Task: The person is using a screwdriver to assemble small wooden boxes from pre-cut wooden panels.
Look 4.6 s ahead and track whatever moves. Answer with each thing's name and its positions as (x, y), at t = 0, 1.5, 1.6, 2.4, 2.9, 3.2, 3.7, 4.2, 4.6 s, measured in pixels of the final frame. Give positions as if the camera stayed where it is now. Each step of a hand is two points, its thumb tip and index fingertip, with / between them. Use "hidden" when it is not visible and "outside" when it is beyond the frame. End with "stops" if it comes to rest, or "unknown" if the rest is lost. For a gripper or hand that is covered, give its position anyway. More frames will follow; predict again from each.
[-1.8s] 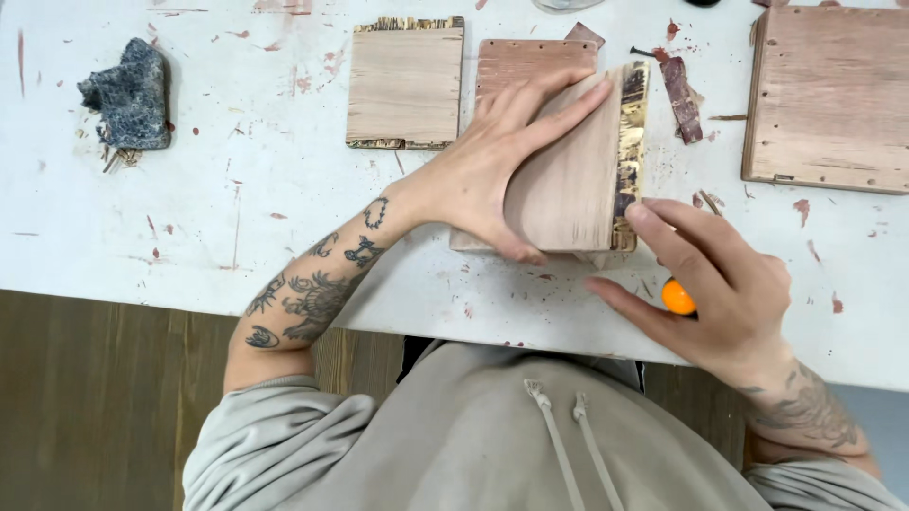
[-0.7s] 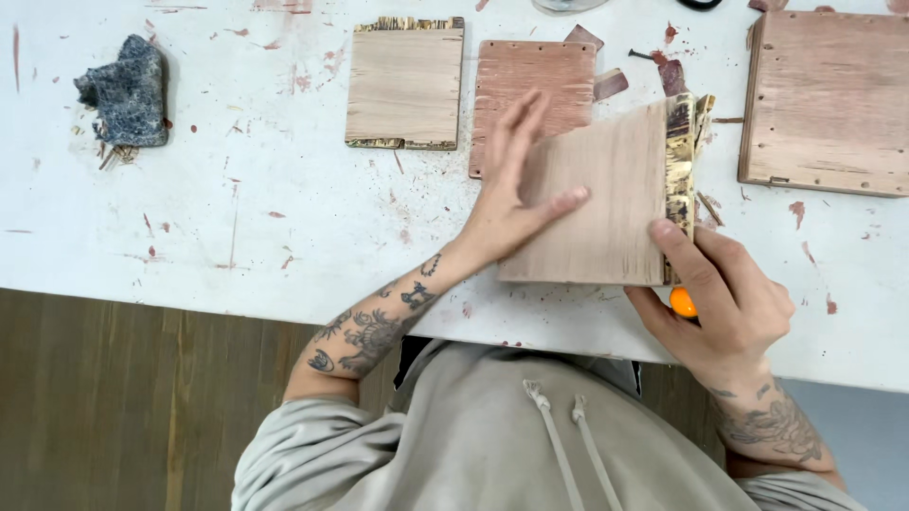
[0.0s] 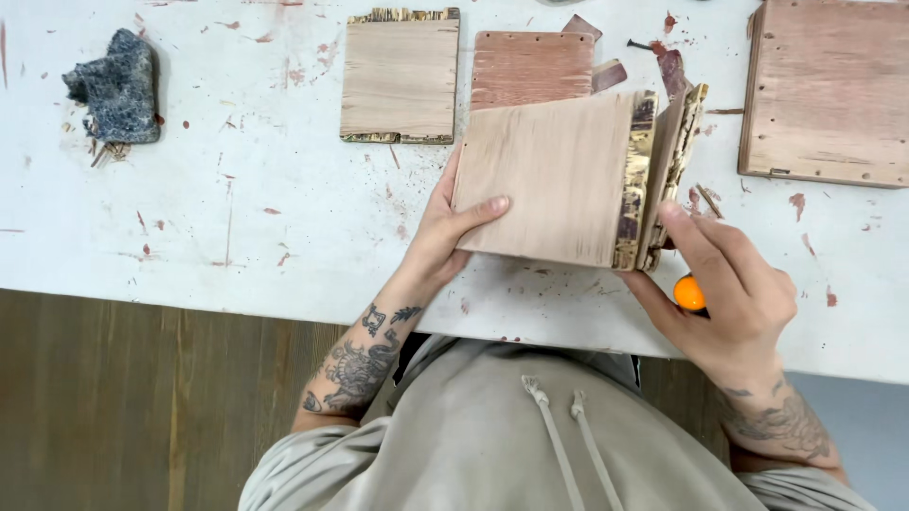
light wooden panel with a wide bark strip: (554, 182) (549, 174) (547, 173) (548, 171) (541, 146) (546, 135) stops
light wooden panel with a rough bark edge: (673, 173) (654, 173) (652, 174) (660, 182) (650, 179) (654, 183) stops
orange and black screwdriver: (690, 292) hidden (906, 351) (762, 221) (721, 200) (725, 209) stops
left hand: (506, 202)/(486, 139) (498, 189)/(492, 137) (497, 192)/(498, 146) (492, 188)/(490, 140) (479, 160)/(481, 99) (485, 146)/(488, 70) stops

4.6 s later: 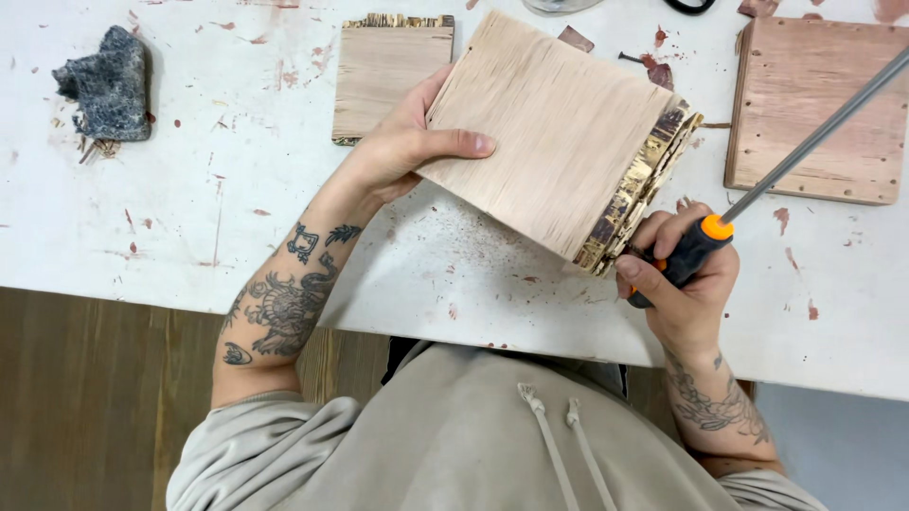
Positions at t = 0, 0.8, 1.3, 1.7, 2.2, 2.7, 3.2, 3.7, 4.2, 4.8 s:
light wooden panel with a wide bark strip: (548, 142) (546, 147) (532, 132) (545, 168) (436, 192) (434, 192) (392, 183) (365, 171) (540, 187) (557, 195)
light wooden panel with a rough bark edge: (653, 193) (651, 192) (634, 204) (631, 215) (634, 215) (634, 215) (633, 214) (634, 210) (661, 198) (661, 200)
orange and black screwdriver: (720, 223) (716, 220) (715, 228) (716, 232) (730, 239) (728, 240) (729, 236) (728, 232) (727, 231) (720, 233)
left hand: (488, 148)/(494, 77) (485, 148)/(493, 90) (469, 154)/(475, 106) (492, 188)/(492, 155) (364, 154)/(420, 168) (409, 161)/(443, 174) (387, 219)/(346, 99) (310, 203)/(329, 167) (468, 198)/(462, 111) (494, 202)/(495, 122)
right hand: (620, 258)/(665, 257) (630, 250)/(643, 251) (632, 256)/(641, 259) (630, 258)/(642, 259) (643, 270)/(662, 274) (641, 272)/(660, 279) (643, 266)/(662, 277) (643, 264)/(662, 273) (641, 261)/(660, 270) (647, 270)/(658, 270)

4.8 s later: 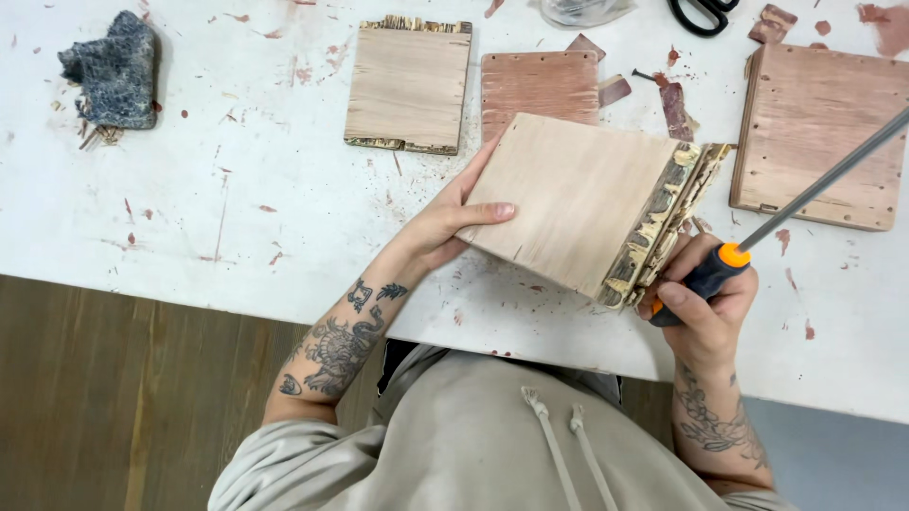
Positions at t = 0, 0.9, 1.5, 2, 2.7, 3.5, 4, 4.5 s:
light wooden panel with a wide bark strip: (574, 207) (565, 205) (559, 206) (561, 206) (558, 206) (558, 203) (550, 184) (564, 186)
light wooden panel with a rough bark edge: (679, 217) (672, 213) (668, 214) (670, 216) (667, 215) (667, 214) (654, 207) (661, 210)
left hand: (513, 210)/(513, 131) (503, 211)/(502, 136) (500, 212)/(498, 141) (501, 213)/(496, 139) (499, 211)/(489, 139) (496, 210)/(485, 139) (489, 195)/(488, 120) (501, 191)/(498, 118)

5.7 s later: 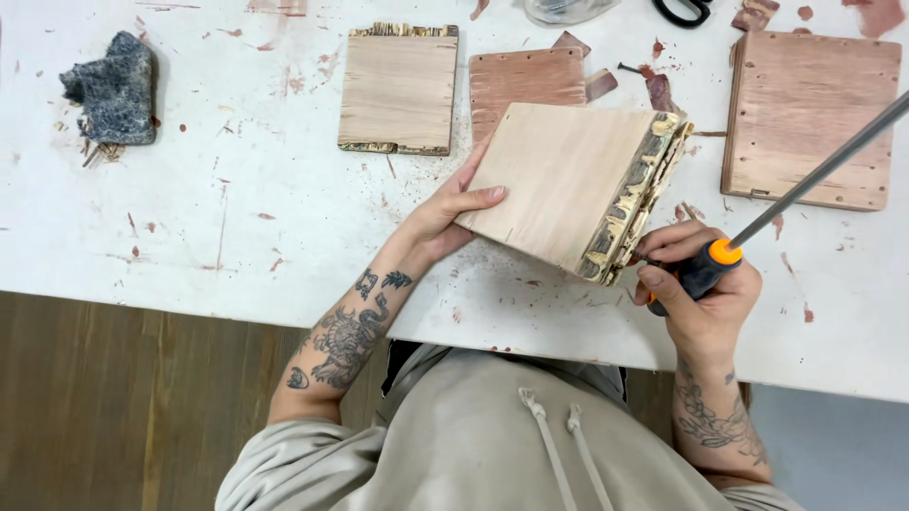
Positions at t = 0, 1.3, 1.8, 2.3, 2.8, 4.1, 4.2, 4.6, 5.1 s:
light wooden panel with a wide bark strip: (565, 187) (561, 168) (560, 164) (559, 161) (561, 153) (566, 151) (567, 150) (555, 149) (551, 151)
orange and black screwdriver: (729, 248) (730, 248) (737, 274) (731, 279) (730, 279) (722, 277) (724, 275) (730, 261) (722, 269)
left hand: (501, 194)/(504, 128) (495, 172)/(488, 87) (493, 169)/(485, 84) (494, 164)/(486, 74) (496, 154)/(487, 58) (500, 153)/(495, 50) (498, 155)/(493, 51) (488, 151)/(484, 60) (485, 154)/(481, 64)
right hand: (647, 266)/(660, 262) (647, 264)/(662, 262) (653, 260)/(670, 257) (650, 263)/(662, 258) (650, 261)/(662, 260) (662, 258)/(652, 269) (665, 257)/(654, 268) (661, 255)/(655, 251) (660, 275)/(652, 268)

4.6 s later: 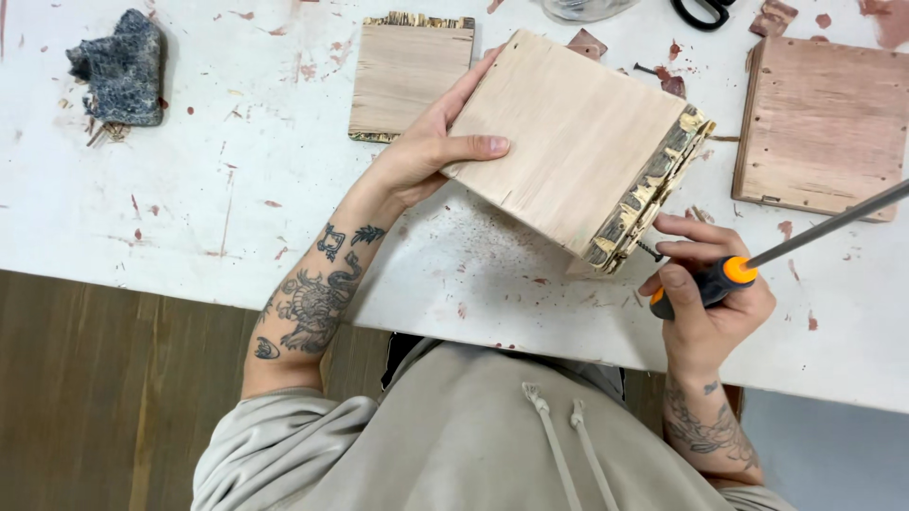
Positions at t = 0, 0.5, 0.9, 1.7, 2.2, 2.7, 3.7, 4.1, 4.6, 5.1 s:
orange and black screwdriver: (743, 267) (735, 275) (739, 278) (823, 390) (800, 386) (814, 390) (827, 391) (819, 387) stops
left hand: (504, 147)/(503, 54) (501, 149)/(499, 59) (499, 149)/(499, 62) (501, 153)/(498, 71) (505, 162)/(504, 84) (508, 161)/(508, 86) (502, 153)/(504, 78) (500, 155)/(498, 69) (502, 158)/(498, 69) (511, 159)/(502, 56)
right hand: (674, 259)/(666, 255) (672, 278)/(663, 271) (683, 289)/(666, 281) (835, 451)/(868, 388) (817, 436)/(838, 383) (851, 447)/(837, 414) (854, 447)/(864, 394) (840, 440)/(865, 389) (840, 443)/(863, 391) (834, 441)/(855, 391)

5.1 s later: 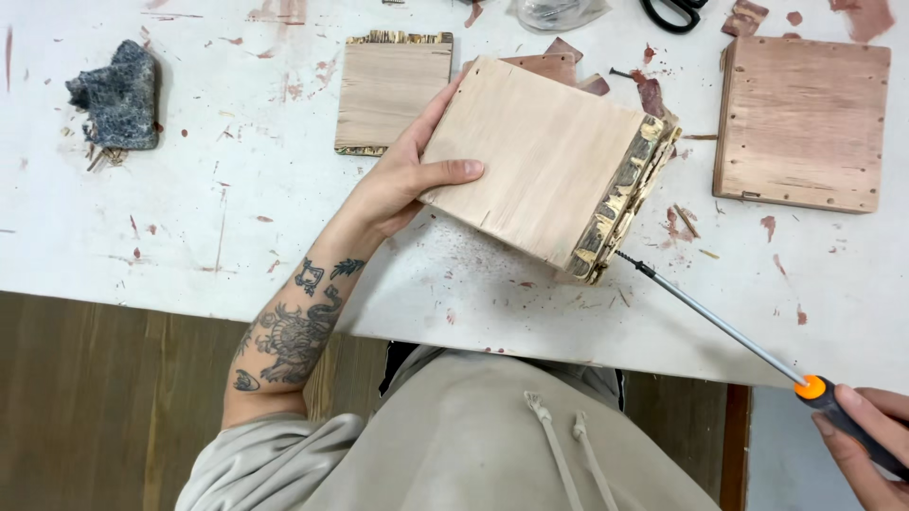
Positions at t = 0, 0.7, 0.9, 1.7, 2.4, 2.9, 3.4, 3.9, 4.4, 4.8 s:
light wooden panel with a wide bark strip: (540, 165) (547, 158) (544, 157) (554, 151) (556, 157) (560, 157) (556, 155) (551, 155) (556, 154) (561, 152)
light wooden panel with a rough bark edge: (636, 203) (640, 219) (638, 220) (646, 220) (648, 225) (649, 223) (645, 218) (642, 216) (645, 217) (650, 214)
orange and black screwdriver: (804, 383) (788, 398) (786, 398) (777, 403) (780, 407) (774, 407) (776, 403) (771, 401) (787, 399) (791, 399)
left hand: (480, 167)/(471, 70) (489, 161)/(485, 51) (487, 157)/(487, 51) (497, 148)/(505, 31) (503, 175)/(496, 38) (506, 175)/(498, 41) (502, 174)/(494, 39) (498, 173)/(489, 41) (508, 179)/(496, 36) (513, 180)/(496, 37)
right hand: (826, 435)/(844, 384) (811, 446)/(824, 395) (806, 442)/(822, 396) (797, 446)/(818, 400) (785, 447)/(817, 408) (787, 457)/(800, 404) (789, 457)/(801, 398) (774, 455)/(792, 400) (797, 422)/(810, 406) (800, 432)/(816, 398)

